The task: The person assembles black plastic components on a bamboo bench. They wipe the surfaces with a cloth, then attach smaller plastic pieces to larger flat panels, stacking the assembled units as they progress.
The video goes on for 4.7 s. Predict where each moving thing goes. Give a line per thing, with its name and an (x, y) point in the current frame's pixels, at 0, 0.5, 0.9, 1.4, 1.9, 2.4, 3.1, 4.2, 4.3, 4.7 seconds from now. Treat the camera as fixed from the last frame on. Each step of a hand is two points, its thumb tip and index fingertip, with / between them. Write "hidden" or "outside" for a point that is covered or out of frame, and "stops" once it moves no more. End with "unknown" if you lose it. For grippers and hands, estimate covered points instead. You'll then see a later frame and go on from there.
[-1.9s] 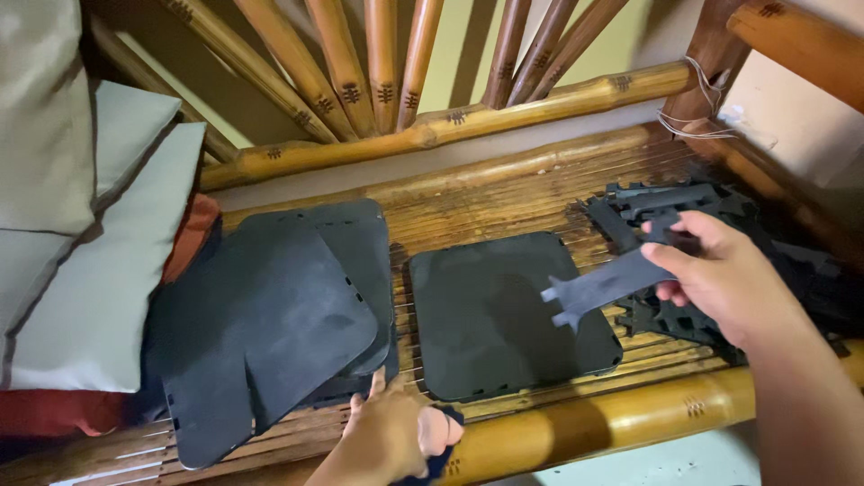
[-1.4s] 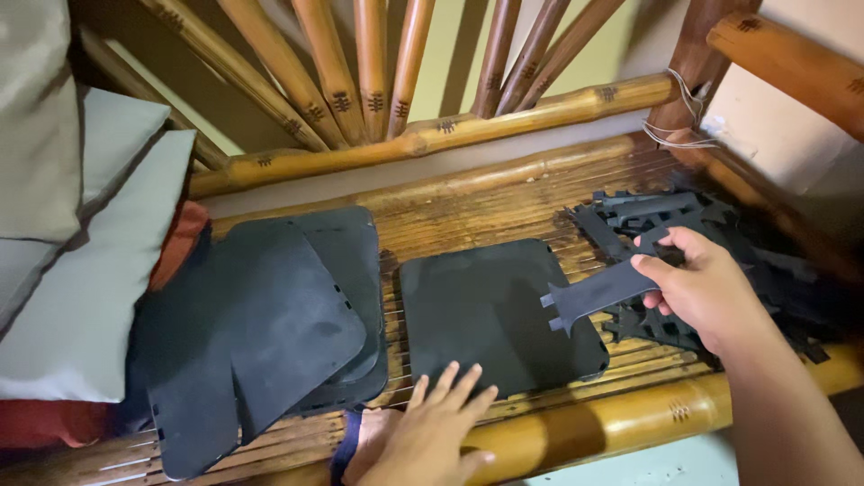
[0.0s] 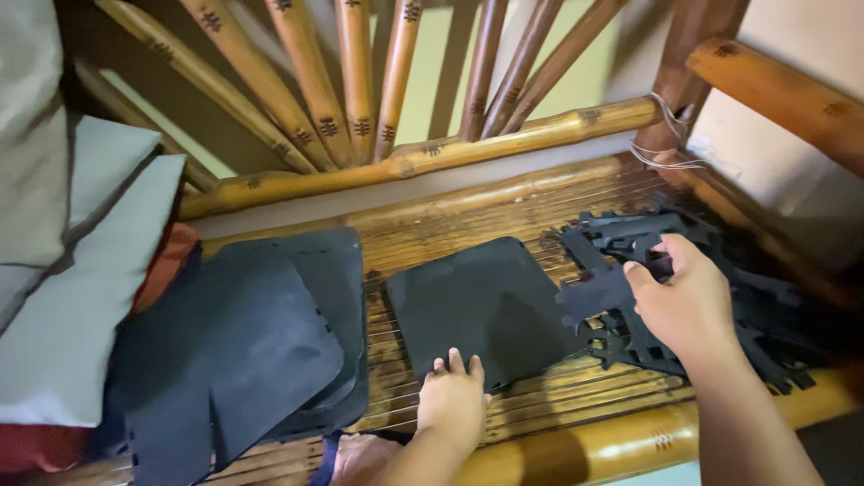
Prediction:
black square plastic panel: (481, 316) (479, 327) (488, 331) (490, 334) (487, 327) (478, 325) (477, 325) (481, 327) (479, 330) (471, 332)
flat black pronged connector: (610, 289) (597, 290) (602, 282) (595, 279) (587, 279) (576, 295) (570, 301) (556, 274) (541, 311) (544, 311)
left hand: (485, 400)/(471, 358) (434, 333)/(391, 319) (436, 353)/(430, 350) (480, 396)/(492, 417) (511, 388)/(497, 339) (496, 390)/(473, 340) (494, 390)/(471, 340) (500, 393)/(475, 338) (512, 394)/(486, 327) (547, 355)/(523, 338)
right hand: (627, 267)/(644, 261) (613, 267)/(633, 256) (621, 257)/(641, 247) (615, 257)/(634, 239) (596, 253)/(612, 241) (580, 263)/(596, 250) (578, 268)/(591, 258) (575, 277)/(574, 265) (580, 294)/(573, 288) (573, 298)/(567, 239)

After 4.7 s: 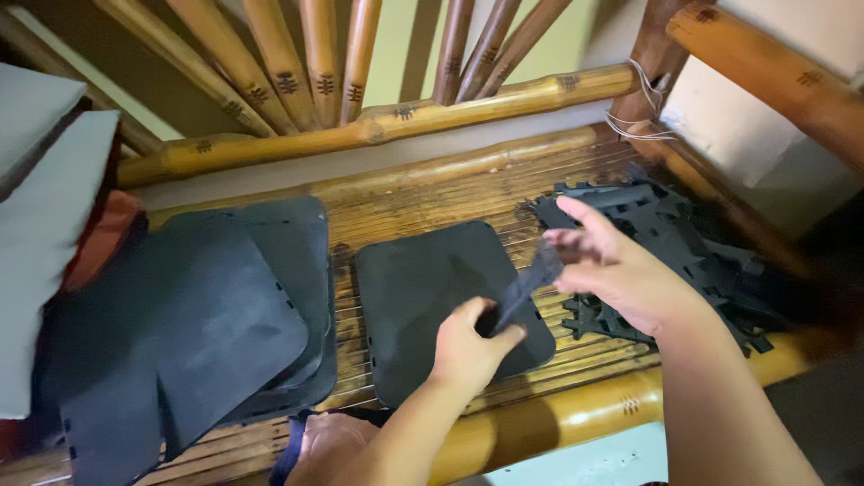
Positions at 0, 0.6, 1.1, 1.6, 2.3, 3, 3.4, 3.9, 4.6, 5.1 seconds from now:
flat black pronged connector: (524, 288) (565, 269) (545, 277) (543, 277) (531, 275) (551, 271) (544, 276) (539, 275) (539, 262) (539, 259)
left hand: (526, 333)/(501, 315) (522, 368)/(498, 315) (516, 374)/(502, 329) (517, 375)/(501, 329) (518, 374)/(502, 328) (520, 372)/(502, 327) (520, 373)/(503, 328) (543, 328)/(520, 283) (548, 268)/(542, 259) (547, 284)/(539, 268)
right hand: (555, 275)/(549, 212) (591, 231)/(589, 232) (570, 238)/(574, 236) (568, 237)/(572, 235) (548, 239)/(552, 239) (581, 232)/(585, 227) (569, 233)/(573, 226) (555, 237)/(562, 238) (549, 243)/(551, 232) (545, 251)/(552, 240)

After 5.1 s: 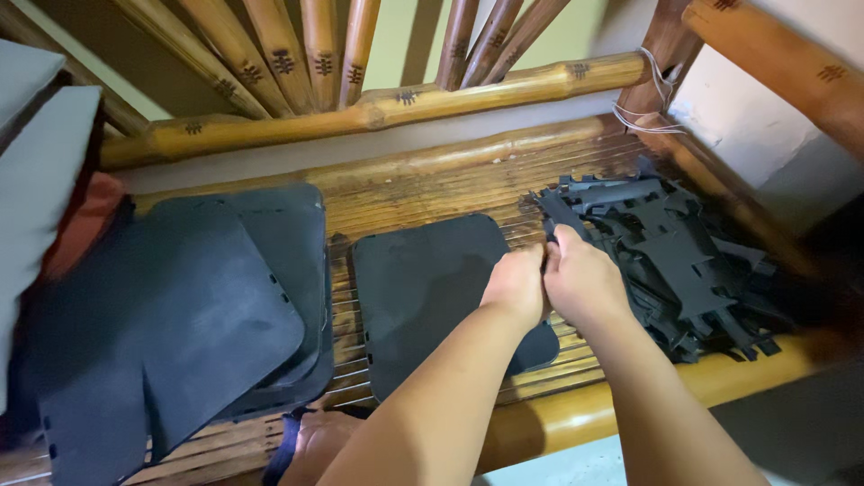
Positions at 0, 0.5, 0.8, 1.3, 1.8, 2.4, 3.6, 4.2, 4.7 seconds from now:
flat black pronged connector: (545, 261) (550, 271) (551, 283) stops
flat black pronged connector: hidden (594, 265) (603, 274) (641, 217) (389, 229) (366, 392) (369, 266) (465, 242) (442, 263)
pink and navy cloth: (316, 443) (316, 443) (316, 443) (353, 460) (385, 325) (292, 324) (353, 375) (383, 427) (252, 454)
left hand: (551, 283)/(542, 267) (566, 296)/(540, 259) (554, 331)/(521, 271) (353, 460)/(347, 436) (402, 308)/(385, 274) (316, 269)/(296, 248) (394, 338)/(372, 277) (405, 393)/(419, 371) (349, 463)/(356, 418)
right hand: (549, 249)/(556, 237) (605, 263)/(617, 263) (591, 312)/(622, 294) (637, 228)/(637, 219) (428, 307)/(411, 282) (354, 378)/(332, 366) (411, 324)/(392, 302) (486, 266)/(467, 240) (457, 285)/(456, 274)

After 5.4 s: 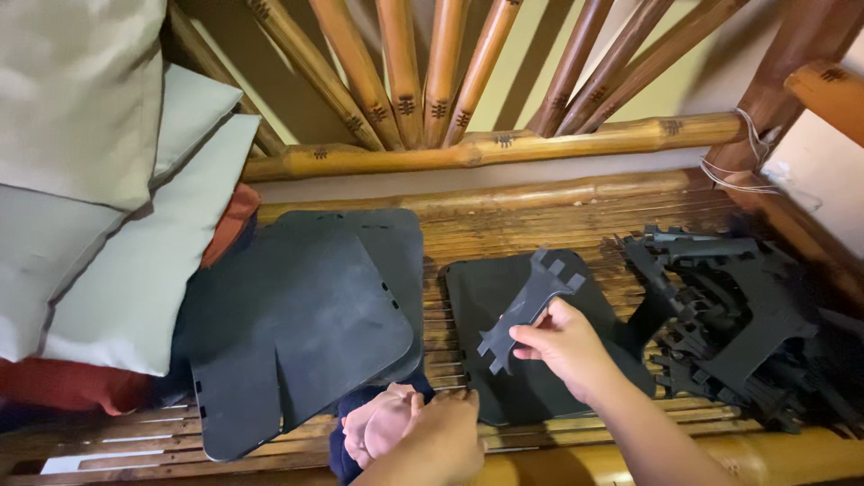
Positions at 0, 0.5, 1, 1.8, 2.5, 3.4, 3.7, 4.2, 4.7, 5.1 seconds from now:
black square plastic panel: (543, 337) (541, 332) (540, 327) (525, 330) (525, 330) (525, 330) (525, 330) (529, 328) (540, 324) (540, 324)
flat black pronged connector: (649, 317) (649, 317) (649, 317) (649, 317) (649, 317) (649, 317) (649, 317) (628, 287) (629, 311) (629, 311)
flat black pronged connector: (528, 309) (507, 315) (495, 317) (470, 328) (474, 331) (460, 331) (452, 326) (436, 317) (441, 306) (441, 306)
left hand: (479, 446)/(468, 393) (487, 449)/(472, 390) (487, 447)/(472, 389) (443, 338)/(457, 312) (452, 328)/(473, 304) (482, 357)/(472, 299) (467, 346)/(466, 296) (445, 333)/(448, 291) (494, 362)/(510, 310) (505, 381)/(521, 335)
right hand: (514, 328)/(520, 321) (490, 332)/(503, 339) (480, 337)/(504, 349) (464, 348)/(477, 348) (467, 346)/(477, 325) (540, 304)/(545, 275) (629, 279)/(660, 251) (612, 291)/(622, 275) (736, 330)/(753, 330) (770, 334)/(799, 320)

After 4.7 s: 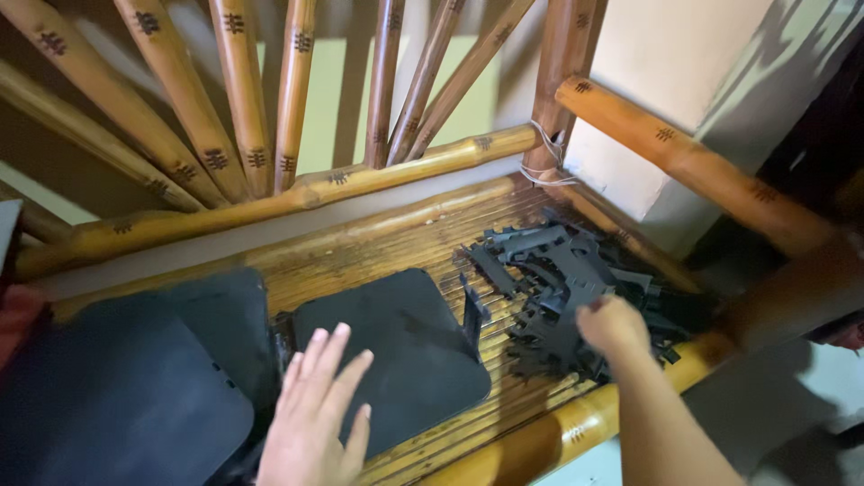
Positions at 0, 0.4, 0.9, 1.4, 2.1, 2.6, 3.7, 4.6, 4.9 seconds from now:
curved black corner connector: hidden hidden hidden (629, 281) (231, 360) (226, 391) (330, 403) (230, 368) (250, 372)
pink and navy cloth: outside outside outside outside outside outside (342, 360) outside outside
left hand: (363, 409)/(365, 352) (383, 422)/(389, 371) (389, 425)/(393, 393) (393, 421)/(392, 392) (234, 333)/(270, 306) (168, 350)/(252, 328) (307, 363)/(365, 379) (168, 336)/(238, 300) (231, 345)/(269, 317)
right hand: (578, 307)/(591, 302) (602, 302)/(619, 285) (607, 302)/(633, 305) (623, 277)/(631, 280) (312, 469)/(311, 422) outside (367, 344)/(367, 293) outside (352, 468)/(336, 471)

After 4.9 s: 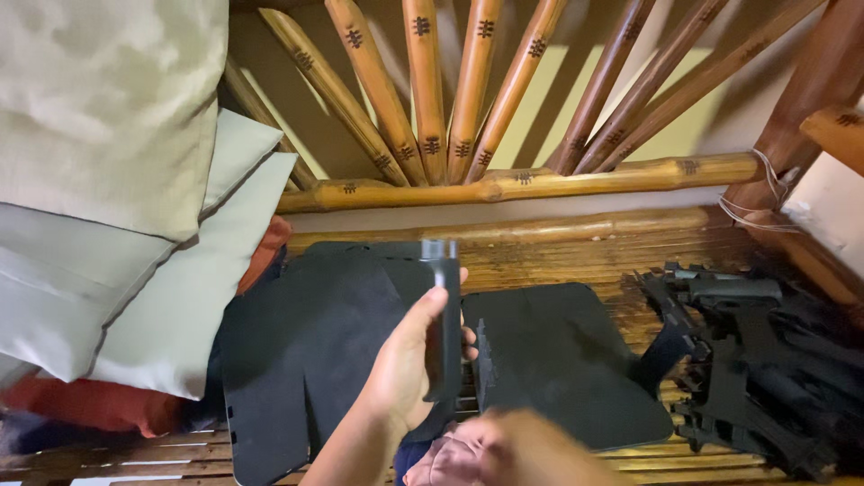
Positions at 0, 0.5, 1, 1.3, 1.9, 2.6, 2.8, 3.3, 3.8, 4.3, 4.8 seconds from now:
black square plastic panel: (562, 367) (562, 367) (562, 367) (563, 369) (574, 374) (574, 384) (584, 387) (566, 367) (544, 360) (547, 368) (547, 368)
flat black pronged connector: (483, 364) (483, 364) (483, 364) (490, 353) (502, 356) (526, 392) (529, 396) (541, 389) (535, 387) (526, 389) (526, 389)
curved black corner connector: (443, 324) (527, 348) (590, 329) (601, 331) (599, 324) (589, 337) (559, 323) (535, 294) (521, 286) (496, 271) (510, 325)
left hand: (438, 296)/(461, 282) (542, 379)/(523, 319) (524, 399)/(476, 300) (511, 373)/(476, 311) (514, 383)/(500, 353) (539, 428)/(517, 379) (534, 445)/(512, 385) (548, 431)/(527, 383) (542, 431)/(525, 384) (517, 403)/(518, 361) (499, 332)/(490, 313)
right hand: (484, 440)/(467, 437) (550, 336)/(536, 332) (625, 309)/(615, 299) (634, 307)/(625, 302) (636, 302)/(630, 297) (586, 313)/(588, 290) (595, 305)/(586, 280) (575, 264)/(565, 253) (533, 260)/(537, 243) (509, 250)/(516, 234) (547, 312)/(539, 305)

